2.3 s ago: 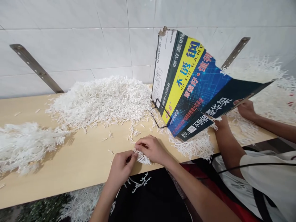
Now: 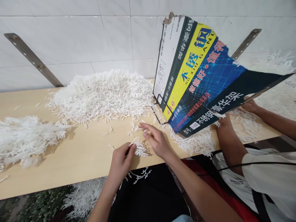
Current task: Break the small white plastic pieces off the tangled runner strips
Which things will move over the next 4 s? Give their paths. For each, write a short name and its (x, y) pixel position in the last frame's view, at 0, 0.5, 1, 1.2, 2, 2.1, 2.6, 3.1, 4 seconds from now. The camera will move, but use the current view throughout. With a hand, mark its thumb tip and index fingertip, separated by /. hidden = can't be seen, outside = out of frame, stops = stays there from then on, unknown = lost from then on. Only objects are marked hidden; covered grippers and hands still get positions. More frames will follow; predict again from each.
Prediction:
white plastic runner strip: (138, 157) (139, 157) (136, 151) (136, 152) (137, 155) (136, 153) (139, 153) stops
left hand: (135, 145)/(131, 156) (137, 146)/(133, 157) (131, 143)/(131, 149) (133, 144)/(133, 146) (136, 147)/(136, 155) (135, 146)/(136, 153) (137, 149)/(139, 154) (136, 147)/(137, 155) (137, 146)/(136, 157)
right hand: (144, 132)/(140, 126) (151, 126)/(149, 133) (139, 139)/(134, 133) (137, 145)/(132, 138) (151, 124)/(149, 128) (149, 124)/(147, 125) (142, 132)/(141, 138) (147, 122)/(144, 125) unknown

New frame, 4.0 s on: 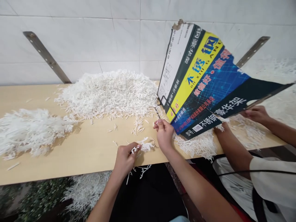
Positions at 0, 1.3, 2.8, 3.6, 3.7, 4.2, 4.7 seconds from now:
white plastic runner strip: (142, 151) (139, 159) stops
left hand: (139, 144)/(137, 154) (142, 144)/(143, 142) (143, 145)/(145, 144) (140, 147)/(141, 153) (140, 147)/(141, 152) (143, 143)/(143, 149) (141, 144)/(141, 150)

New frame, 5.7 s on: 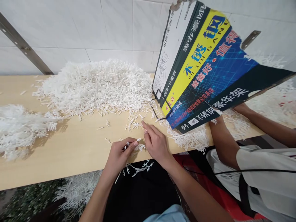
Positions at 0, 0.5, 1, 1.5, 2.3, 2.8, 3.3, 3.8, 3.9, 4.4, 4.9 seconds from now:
white plastic runner strip: (137, 154) (137, 155) (136, 157) (132, 153) (130, 157) (133, 151) (98, 178) (72, 219) (73, 217) (90, 190) (120, 155)
left hand: (138, 142)/(137, 147) (138, 141)/(136, 150) (135, 143)/(134, 152) (128, 134)/(132, 141) (125, 139)/(129, 145) (134, 136)/(134, 133) (93, 160)/(95, 161) (52, 207)/(65, 205) (54, 203)/(63, 205) (76, 177)/(80, 179) (115, 132)/(114, 137)
right hand: (146, 132)/(141, 122) (140, 141)/(138, 143) (150, 130)/(150, 134) (151, 174)/(146, 175) (132, 143)/(131, 144) (134, 140)/(131, 128) (132, 162)/(124, 153) (103, 142)/(90, 132) (102, 143)/(90, 137) (137, 133)/(136, 118) (124, 105)/(122, 99)

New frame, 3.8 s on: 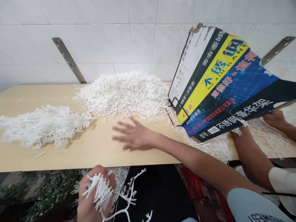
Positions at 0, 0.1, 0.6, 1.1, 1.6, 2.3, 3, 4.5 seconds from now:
white plastic runner strip: (111, 194) (110, 193) (118, 178) (140, 154) (140, 152) (143, 147) stops
left hand: (101, 180)/(104, 183) (100, 178)/(102, 184) (109, 165)/(109, 168) (136, 133)/(134, 138) (137, 131)/(137, 139) (142, 129)/(139, 138) (141, 129)/(138, 138) (139, 127)/(140, 136)
right hand: (125, 141)/(116, 131) (124, 142)/(114, 135) (154, 136)/(154, 122) (143, 110)/(141, 105) (135, 131)/(138, 134) (145, 121)/(144, 128) (143, 120)/(140, 116) (139, 125)/(141, 131)

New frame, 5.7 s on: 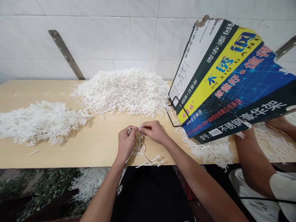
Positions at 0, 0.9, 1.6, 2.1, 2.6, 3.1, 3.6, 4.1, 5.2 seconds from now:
white plastic runner strip: (140, 146) (142, 150) (142, 149) (143, 148) (142, 148) (138, 183) hidden hidden hidden
left hand: (137, 127)/(137, 135) (141, 132)/(142, 137) (141, 130)/(142, 132) (140, 131)/(140, 135) (141, 131)/(141, 134) (130, 171)/(133, 170) (96, 195)/(84, 179) (109, 197)/(108, 173) (36, 125)/(33, 123)
right hand: (140, 129)/(142, 134) (145, 118)/(144, 118) (142, 122)/(143, 131) (152, 113)/(150, 119) (153, 119)/(151, 111) (164, 154)/(160, 142) (136, 137)/(131, 129) (135, 148)/(130, 131) (140, 142)/(137, 137)

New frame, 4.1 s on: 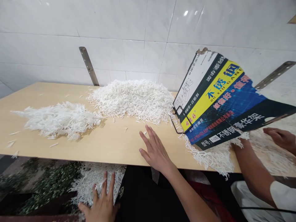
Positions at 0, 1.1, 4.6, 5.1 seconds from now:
left hand: (114, 195)/(114, 172) (65, 120)/(61, 118) unknown
right hand: (142, 148)/(139, 133) (147, 144)/(144, 139) (154, 154)/(148, 153) (151, 160)/(146, 154)

